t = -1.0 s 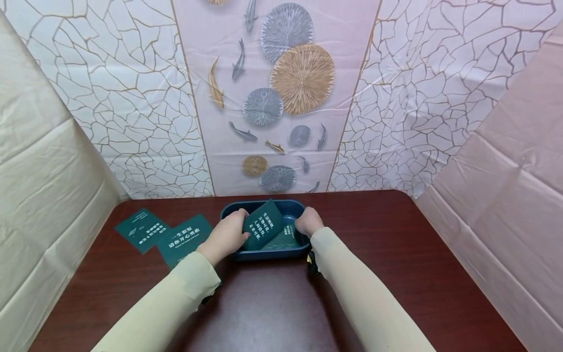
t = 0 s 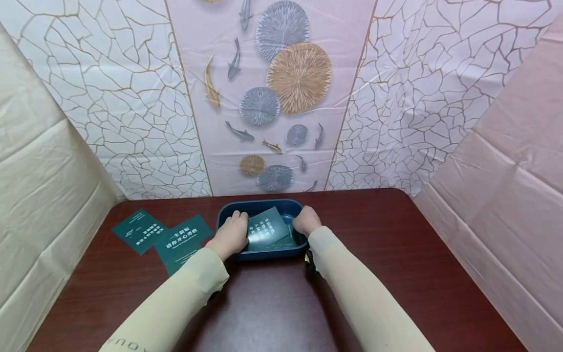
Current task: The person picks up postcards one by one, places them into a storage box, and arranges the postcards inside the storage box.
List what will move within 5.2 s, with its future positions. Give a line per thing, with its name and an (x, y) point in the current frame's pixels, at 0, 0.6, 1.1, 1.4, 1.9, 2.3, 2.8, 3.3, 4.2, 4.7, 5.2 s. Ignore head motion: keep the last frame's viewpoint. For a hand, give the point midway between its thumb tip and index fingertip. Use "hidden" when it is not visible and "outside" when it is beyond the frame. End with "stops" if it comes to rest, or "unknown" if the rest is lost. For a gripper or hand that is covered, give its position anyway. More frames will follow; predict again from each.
left hand: (254, 225) (258, 228) (261, 231) (261, 231) (264, 229) (264, 229) (264, 227) (246, 219) (197, 249) (187, 244) (186, 236)

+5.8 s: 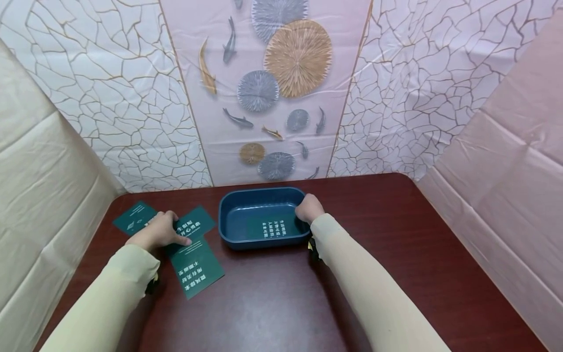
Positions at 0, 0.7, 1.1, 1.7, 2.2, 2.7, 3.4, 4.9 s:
dark green postcard with white text: (188, 229) (190, 235) (189, 240) (189, 246) (188, 241) (187, 234) (190, 203) (257, 211)
left hand: (191, 229) (195, 232) (192, 235) (189, 240) (186, 231) (184, 222) (185, 197) (255, 205)

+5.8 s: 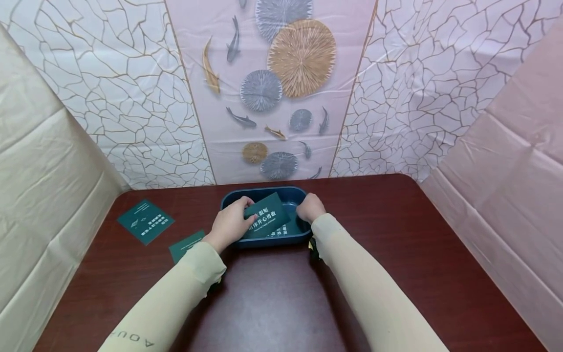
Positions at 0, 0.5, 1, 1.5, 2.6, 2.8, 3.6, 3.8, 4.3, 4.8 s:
dark green postcard with white text: (263, 217) (267, 218) (268, 220) (271, 222) stops
dark green postcard with leaf drawing: (146, 222) (146, 222) (146, 222) (146, 222) (146, 222) (146, 222) (149, 219) (150, 218) (151, 224) (153, 231)
left hand: (262, 209) (265, 212) (266, 213) (269, 215) (272, 211) (255, 196) (158, 212) (155, 214) (158, 221) (152, 228)

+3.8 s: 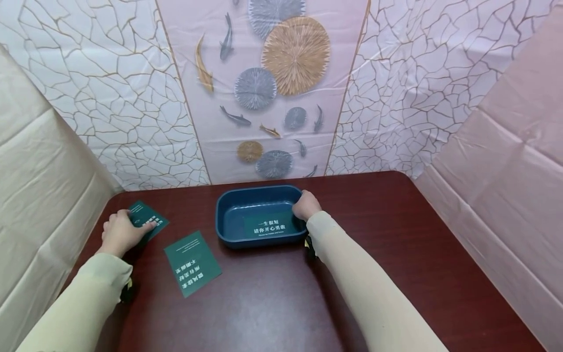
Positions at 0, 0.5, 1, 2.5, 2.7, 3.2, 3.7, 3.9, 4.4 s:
dark green postcard with leaf drawing: (143, 220) (145, 226) (147, 233) (146, 232) (147, 229) (146, 223) (148, 211) (156, 199) (174, 176)
left hand: (149, 215) (152, 222) (146, 230) (142, 221) (145, 221) (140, 201) (146, 188) (144, 182) (154, 168)

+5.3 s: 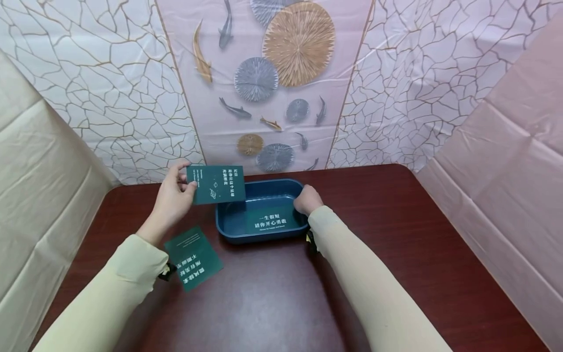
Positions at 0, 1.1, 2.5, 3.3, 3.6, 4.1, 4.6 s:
dark green postcard with leaf drawing: (216, 184) (244, 203) (267, 216) (270, 218) stops
left hand: (199, 171) (233, 189) (260, 207) (263, 212) stops

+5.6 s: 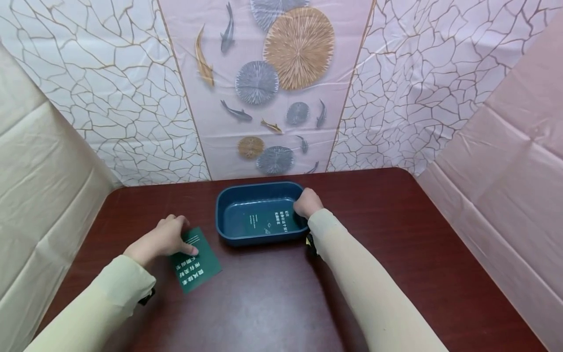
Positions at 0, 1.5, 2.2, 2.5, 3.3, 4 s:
left hand: (201, 236) (196, 242) stops

